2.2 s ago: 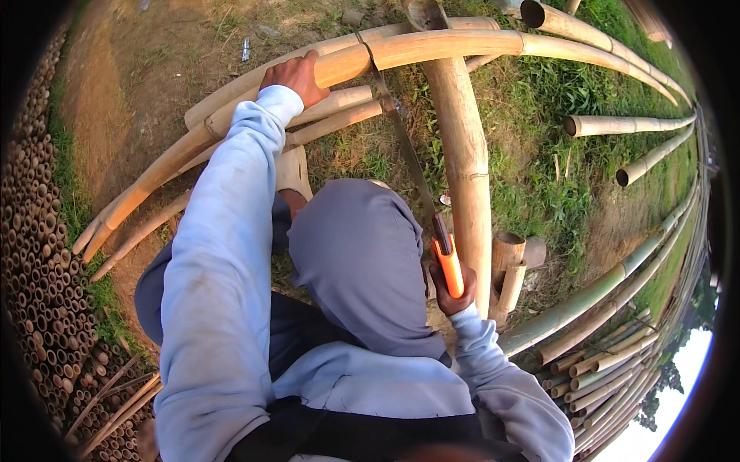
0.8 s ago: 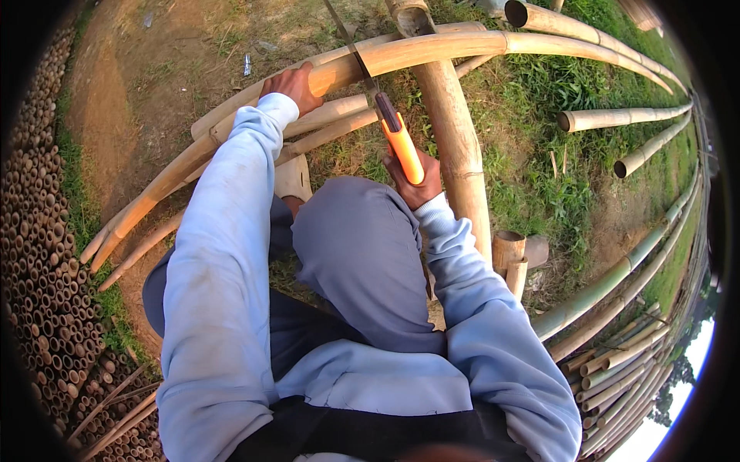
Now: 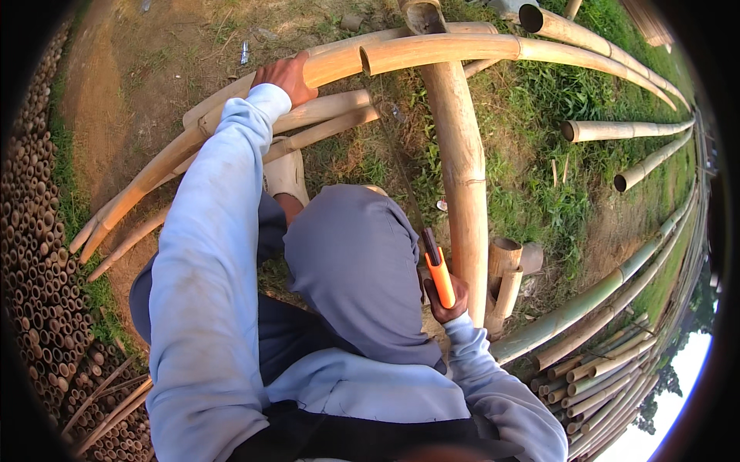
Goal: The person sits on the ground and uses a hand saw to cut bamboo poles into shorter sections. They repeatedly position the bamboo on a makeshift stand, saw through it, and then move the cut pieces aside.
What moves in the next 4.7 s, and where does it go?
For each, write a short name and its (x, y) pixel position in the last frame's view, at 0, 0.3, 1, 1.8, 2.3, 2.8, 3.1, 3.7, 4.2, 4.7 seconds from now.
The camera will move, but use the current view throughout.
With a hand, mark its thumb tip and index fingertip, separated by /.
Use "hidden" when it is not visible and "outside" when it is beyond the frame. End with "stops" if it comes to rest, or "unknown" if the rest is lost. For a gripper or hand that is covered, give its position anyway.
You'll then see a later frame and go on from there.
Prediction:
hand saw with orange handle: (423, 222) (446, 250) (535, 217) (516, 210) (504, 202) (510, 217) (507, 210) stops
short tan bamboo section: (191, 139) (187, 143) (190, 182) (209, 180) (196, 192) stops
thin tan bamboo pole: (164, 216) (164, 216) (164, 216) (214, 205) (200, 215) (197, 223) (127, 335) (132, 298) (132, 277) (116, 285)
left hand: (309, 90)/(303, 55) (310, 94)/(303, 60) (330, 135)/(324, 105) (325, 153)/(324, 145) (325, 153)/(324, 138) (332, 139)/(321, 133) (344, 165)/(331, 160) (347, 177)/(329, 179) (359, 84)/(350, 73) (392, 81)/(381, 50)
right hand: (427, 276)/(430, 270) (453, 306)/(454, 297) (509, 294)/(511, 285) (491, 251)/(503, 245) (467, 247)/(487, 226) (470, 251)/(485, 222) (402, 170)/(396, 148) (399, 175)/(393, 163) (375, 177)/(374, 168) (372, 187)/(366, 180)

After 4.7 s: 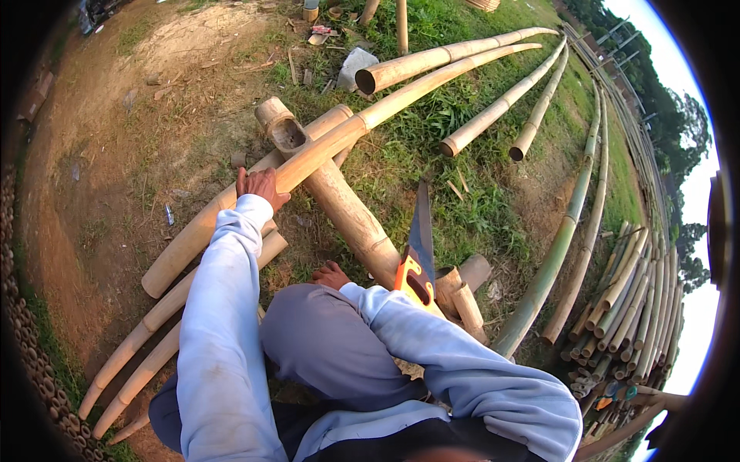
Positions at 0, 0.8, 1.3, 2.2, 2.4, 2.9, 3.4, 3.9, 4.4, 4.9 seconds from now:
long tan bamboo pole: (393, 103) (277, 199) (283, 188) (248, 200) (251, 202) (235, 218) (214, 245) (220, 238) (217, 234) (244, 213)
thin tan bamboo pole: (136, 424) (121, 437) (141, 419) (157, 410) (159, 407) (167, 403) (165, 360) (167, 338) (157, 320) (169, 294)
left hand: (284, 199)/(266, 177) (145, 328)/(134, 298) (224, 262)/(207, 241) (215, 279)/(186, 242) (210, 262)/(192, 238) (187, 291)/(174, 269) (156, 340)/(147, 338) (177, 344)/(155, 332) (166, 330)/(145, 321) (169, 291)/(149, 257)
right hand: (313, 289)/(306, 285) (320, 279)/(314, 269) (334, 278)/(330, 266) (321, 281)/(320, 270) (323, 283)/(323, 272) (322, 283)/(323, 272) (309, 264)/(298, 252) (304, 237)/(293, 230) (279, 213)/(262, 205) (258, 219)/(246, 204)

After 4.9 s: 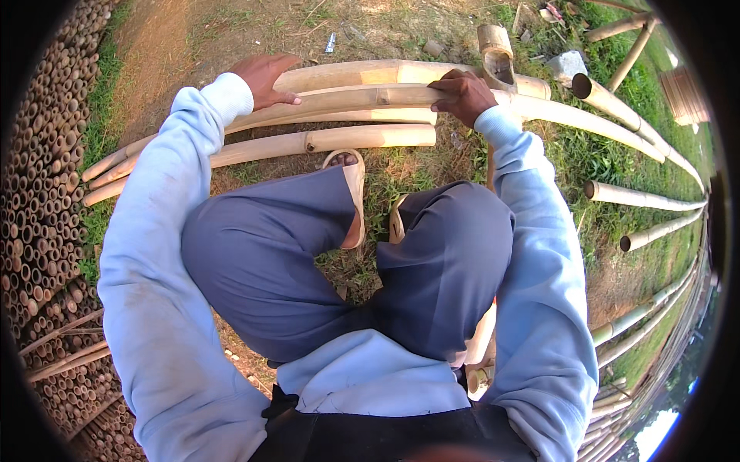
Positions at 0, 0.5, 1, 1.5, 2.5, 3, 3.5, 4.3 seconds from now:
hand saw with orange handle: (536, 234) (536, 234) (536, 234) (547, 269) (500, 232) (496, 229) (495, 227) (496, 170)
long tan bamboo pole: (416, 92) (486, 99) (473, 97) (478, 104) (483, 111) stops
left hand: (295, 102)/(295, 61) (416, 125)/(406, 80) (412, 111)/(408, 83) (405, 112)/(404, 86) (400, 120)/(395, 100) stops
right hand: (434, 107)/(431, 87) (427, 110)/(424, 82) (478, 298)/(505, 289) (508, 300)/(518, 293) (470, 296)/(477, 290) (465, 283)/(467, 280) (465, 281)/(467, 280) (469, 236)/(470, 241)

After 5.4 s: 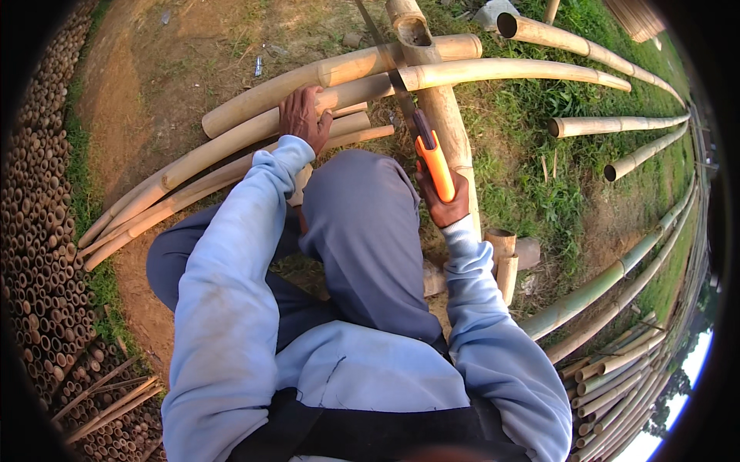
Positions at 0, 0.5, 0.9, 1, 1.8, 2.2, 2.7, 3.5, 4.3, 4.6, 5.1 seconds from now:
hand saw with orange handle: (415, 111) (416, 115) (444, 241) (439, 217) (417, 146) (414, 134) (411, 134) (434, 206) (441, 232) (427, 178) (420, 163)
left hand: (330, 114)/(321, 87) (359, 107)/(346, 82) (358, 108)/(342, 92) (357, 107)/(342, 92) (348, 109)/(341, 90) (353, 112)/(344, 95) (352, 110)/(344, 89) (353, 112)/(345, 90) (354, 114)/(343, 95) (349, 103)/(338, 86) (351, 112)/(342, 92)
right hand: (417, 177)/(421, 175) (418, 178)/(421, 179) (437, 289)/(439, 276) (433, 266)/(437, 259) (419, 214)/(425, 220) (418, 215)/(425, 221) (420, 210)/(424, 213) (431, 262)/(432, 256) (433, 273)/(434, 264) (426, 245)/(431, 249) (420, 228)/(425, 230)

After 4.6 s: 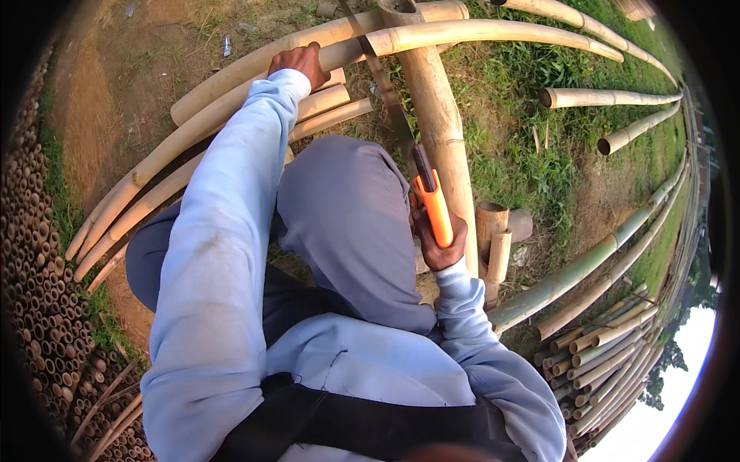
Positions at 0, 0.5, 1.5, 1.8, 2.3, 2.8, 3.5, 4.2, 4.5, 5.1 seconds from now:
hand saw with orange handle: (414, 148) (406, 133) (426, 180) (390, 99) (398, 111) (413, 154) (407, 138) (400, 127) (406, 145) (377, 106)
long tan bamboo pole: (358, 49) (363, 57) (363, 57) (364, 57) (365, 58) (364, 57) (366, 62) (361, 57) (364, 60) (380, 49)
left hand: (325, 72)/(313, 55) (328, 81)/(318, 61) (326, 84)/(317, 62) (327, 81)/(315, 61) (328, 87)/(318, 65) (327, 83)/(316, 63) (330, 87)/(320, 66) (325, 83)/(316, 61) (325, 88)/(315, 71) (319, 82)/(306, 58)
right hand: (416, 220)/(422, 223) (409, 202)/(414, 203) (428, 243)/(430, 238) (404, 176)/(410, 182) (407, 188)/(412, 189) (419, 223)/(421, 222) (412, 209)/(416, 208) (407, 197)/(412, 198) (408, 214)/(410, 207) (379, 165)/(384, 158)

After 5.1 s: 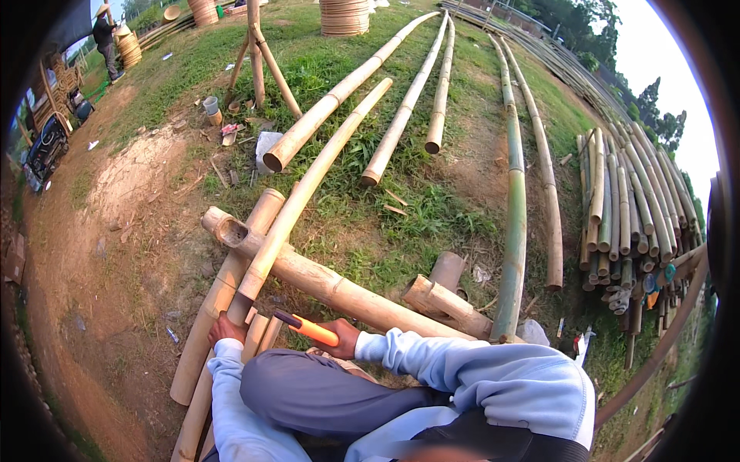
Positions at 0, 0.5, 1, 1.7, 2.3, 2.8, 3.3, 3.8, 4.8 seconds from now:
hand saw with orange handle: (281, 315) (275, 307) (276, 305) (358, 343) (346, 338) (355, 340) (358, 340) (358, 340) (376, 349)
long tan bamboo pole: (257, 275) (251, 292) stops
left hand: (244, 326)/(224, 317) (245, 325)/(230, 317) (246, 324)/(230, 317) (250, 325)/(233, 317) (253, 326)/(237, 319) (253, 326)/(237, 321) (254, 328)/(238, 323) (252, 326)/(235, 320) (251, 325)/(234, 319)
right hand: (316, 346)/(316, 339) (321, 346)/(317, 337) (322, 340)/(324, 333) (389, 368)/(380, 358) (373, 361)/(366, 354) (386, 368)/(375, 357) (388, 366)/(378, 355) (382, 362)/(379, 355) (403, 376)/(393, 365)

